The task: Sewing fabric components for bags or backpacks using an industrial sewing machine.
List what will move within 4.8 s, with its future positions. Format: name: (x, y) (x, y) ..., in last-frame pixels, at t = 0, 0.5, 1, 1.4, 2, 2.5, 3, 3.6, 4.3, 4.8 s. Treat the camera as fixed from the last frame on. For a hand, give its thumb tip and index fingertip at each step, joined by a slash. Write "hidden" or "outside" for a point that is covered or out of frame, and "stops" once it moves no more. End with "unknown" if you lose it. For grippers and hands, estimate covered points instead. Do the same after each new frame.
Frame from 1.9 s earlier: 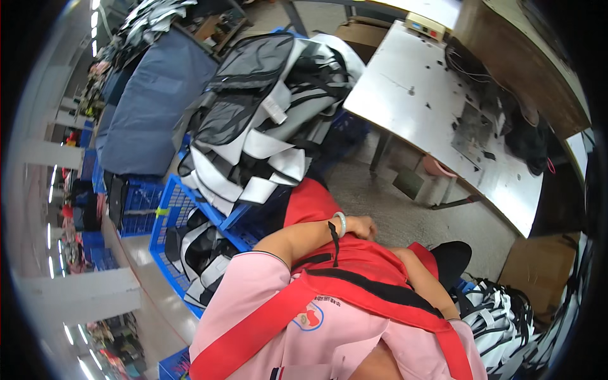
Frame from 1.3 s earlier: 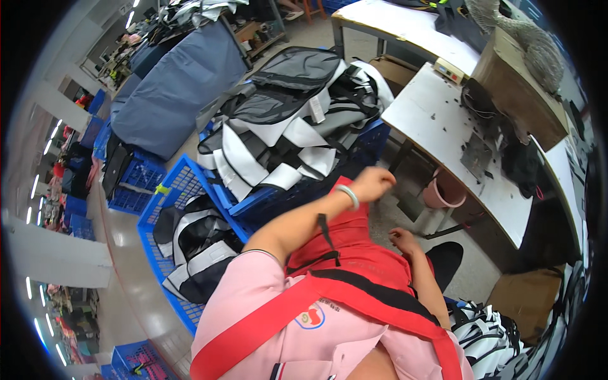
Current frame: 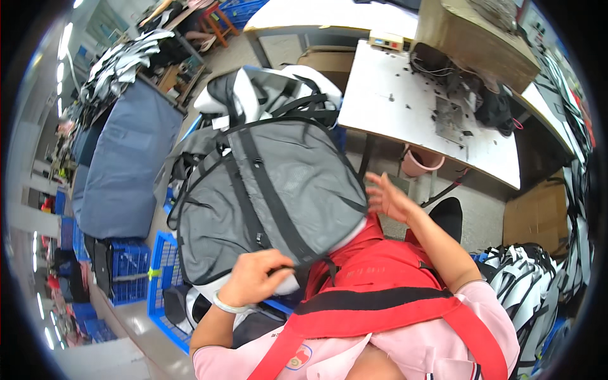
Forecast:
gray and white mesh bag panel: (266, 199) (308, 224) (278, 231) (334, 249) (371, 297) (333, 235) (394, 258) (430, 235) (413, 191) (409, 180)
left hand: (288, 270)/(288, 264) (294, 222)/(303, 218) (300, 160)/(303, 163) (385, 200)/(384, 178) (432, 354)/(443, 329) (349, 162)/(374, 128) (479, 219)/(477, 203) (486, 169)/(479, 168) (467, 127)/(465, 128) (459, 115)/(457, 117)
right hand: (380, 178)/(366, 178) (382, 194)/(380, 174) (306, 281)/(298, 270) (424, 177)/(444, 114) (399, 243)/(352, 191) (378, 186)/(388, 173) (420, 252)/(421, 232) (508, 203)/(503, 177) (475, 123)/(469, 129) (467, 114)/(462, 119)

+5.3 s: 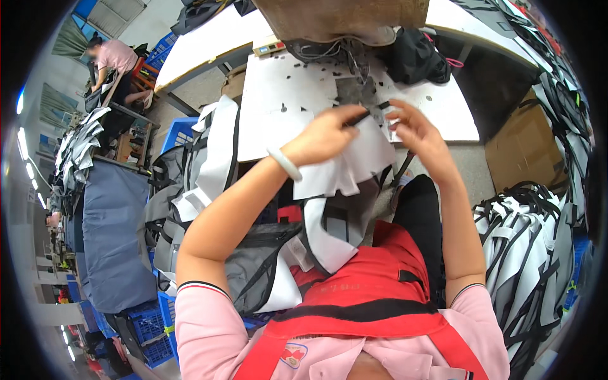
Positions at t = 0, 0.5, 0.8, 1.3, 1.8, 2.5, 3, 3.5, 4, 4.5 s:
gray and white mesh bag panel: (313, 223) (331, 245) (321, 242) (349, 242) (368, 223) (362, 149) (362, 147) (370, 246) (373, 252) (360, 255)
gray and white mesh bag panel: hidden hidden hidden hidden hidden hidden hidden (204, 195) (204, 195) (192, 207)
left hand: (362, 130)/(366, 110) (350, 212)/(347, 198) (375, 260)/(380, 250) (341, 231)/(342, 221) (378, 194)/(383, 186) (352, 101)/(349, 96) (345, 87)/(342, 82) (387, 205)/(390, 187) (282, 205)/(286, 199) (247, 239)/(252, 229)
right hand: (396, 129)/(393, 103) (480, 184)/(483, 172) (372, 233)/(372, 225) (471, 176)/(470, 176) (419, 200)/(412, 184) (394, 97)/(391, 102) (391, 80)/(390, 79) (408, 251)/(408, 247) (490, 223)/(483, 213) (468, 201)/(462, 193)

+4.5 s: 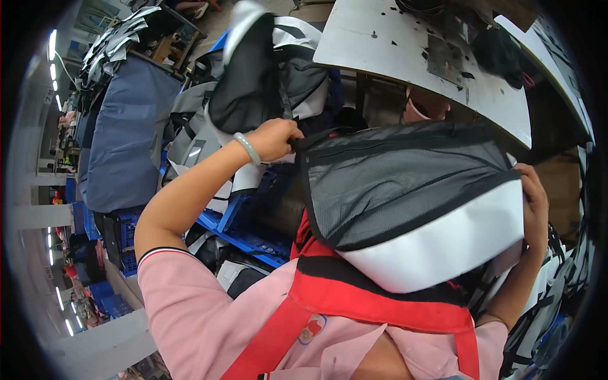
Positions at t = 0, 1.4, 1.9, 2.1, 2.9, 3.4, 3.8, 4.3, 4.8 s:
gray and white mesh bag panel: (413, 199) (485, 208) (468, 235) (455, 235) (479, 217) (507, 167) (510, 151) stops
gray and white mesh bag panel: (249, 90) (325, 143) (355, 160) (341, 151) (362, 125) (401, 87) (405, 78) stops
left hand: (291, 148)/(300, 140) (411, 162)/(395, 160) (442, 200)/(419, 196) (411, 129)/(416, 168) (434, 152)/(440, 147) (464, 75)/(456, 77) (461, 61)/(453, 62) (459, 55)/(453, 54) (455, 46)/(451, 47)
right hand: (517, 192)/(514, 183) (526, 267)/(529, 262) (468, 237)/(472, 229) (452, 231)/(457, 223) (487, 183)/(490, 178) (515, 107)/(514, 108) (507, 90)/(503, 86) (506, 77)/(502, 75) (506, 69)/(505, 71)

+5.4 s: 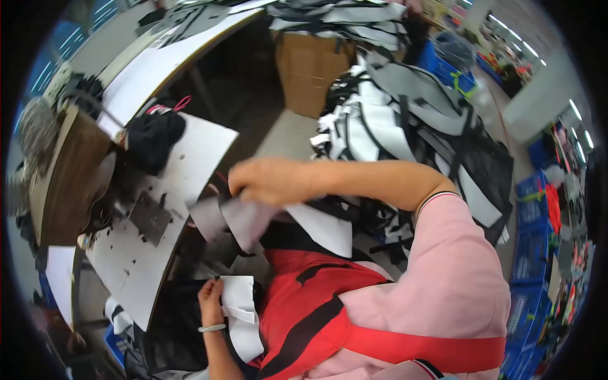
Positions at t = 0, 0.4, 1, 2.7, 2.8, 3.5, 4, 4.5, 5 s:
gray and white mesh bag panel: (275, 218) (428, 116) (426, 151) (297, 240) stops
gray and white mesh bag panel: (204, 323) (199, 321) (197, 317) (220, 332) (221, 328) (218, 310) (234, 294) (270, 297) (226, 306)
left hand: (218, 282)/(219, 287) (226, 276)/(230, 275) (223, 276)/(227, 274) (193, 328)/(188, 324) (195, 327)/(189, 322) (178, 344)/(170, 337) (199, 286)/(199, 279) (235, 365)/(225, 379) (190, 302)/(188, 281)
right hand: (247, 200)/(239, 193) (543, 82)/(540, 72) (506, 188)/(506, 185) (255, 281)/(230, 280) (252, 325)/(225, 326) (279, 260)/(279, 248) (268, 264)/(274, 255) (274, 88)/(270, 88) (230, 270)/(222, 259)

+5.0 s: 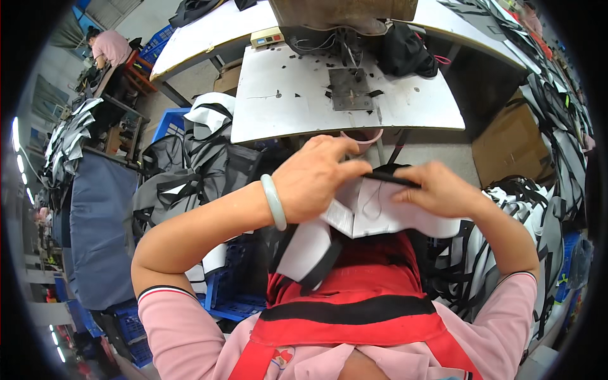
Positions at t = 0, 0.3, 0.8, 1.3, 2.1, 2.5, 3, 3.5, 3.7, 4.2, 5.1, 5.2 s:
gray and white mesh bag panel: (356, 214) (352, 173) (352, 140) (350, 129) (340, 215) (357, 215) (402, 195) (415, 190) (412, 204) (441, 216) (463, 198) (465, 215)
gray and white mesh bag panel: hidden hidden hidden hidden (227, 181) (227, 181) (227, 181) (229, 185) (242, 190) (286, 235) (295, 226) (292, 229)
left hand: (337, 176)/(363, 164) (346, 136)/(352, 132) (345, 93)/(346, 93) (343, 83)/(344, 83) (389, 135)/(390, 137) (310, 178)/(311, 159) (309, 170)/(312, 166) (300, 176)/(298, 173) (313, 200)/(309, 195) (377, 176)/(357, 186) (361, 187)/(358, 188) (361, 189)/(358, 190)
right hand: (397, 199)/(395, 185) (396, 138)/(396, 131) (388, 98)/(390, 99) (383, 86)/(382, 84) (405, 214)/(401, 208) (438, 225)/(428, 218) (497, 172)/(493, 163) (504, 161)/(501, 158) (518, 197)/(518, 191) (465, 227)/(472, 211) (469, 179)/(475, 168) (474, 196)/(477, 180)

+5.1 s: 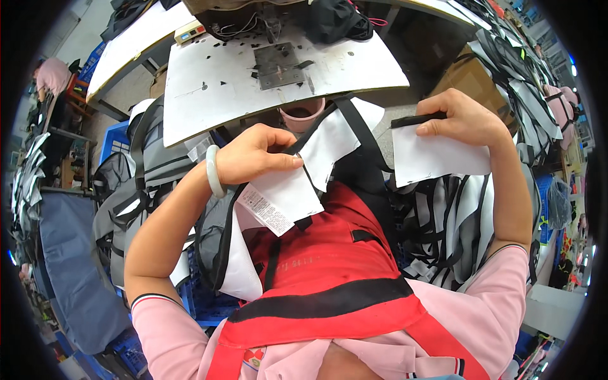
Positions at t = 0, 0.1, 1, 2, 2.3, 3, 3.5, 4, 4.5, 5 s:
gray and white mesh bag panel: (418, 157) (424, 174) (398, 167) (378, 102) (374, 95) (499, 133) (559, 248) (530, 277) (561, 254) (520, 284)
gray and white mesh bag panel: (242, 218) (240, 223) (233, 227) (229, 149) (223, 138) (247, 220) (246, 210) (248, 208) (250, 205) (248, 213)
left hand: (300, 164)/(298, 166) (300, 166)/(299, 168) (303, 168)/(301, 157) (273, 63)/(273, 59) (270, 53)/(270, 49) (289, 175)/(290, 176) (292, 174)/(293, 175) (302, 172)/(302, 174) (313, 173)/(311, 174) (306, 180)/(304, 182)
right hand: (422, 135)/(427, 123) (430, 152)/(432, 135) (349, 142)/(348, 125) (334, 64)/(333, 58) (330, 53)/(331, 46) (563, 99)/(557, 90) unknown

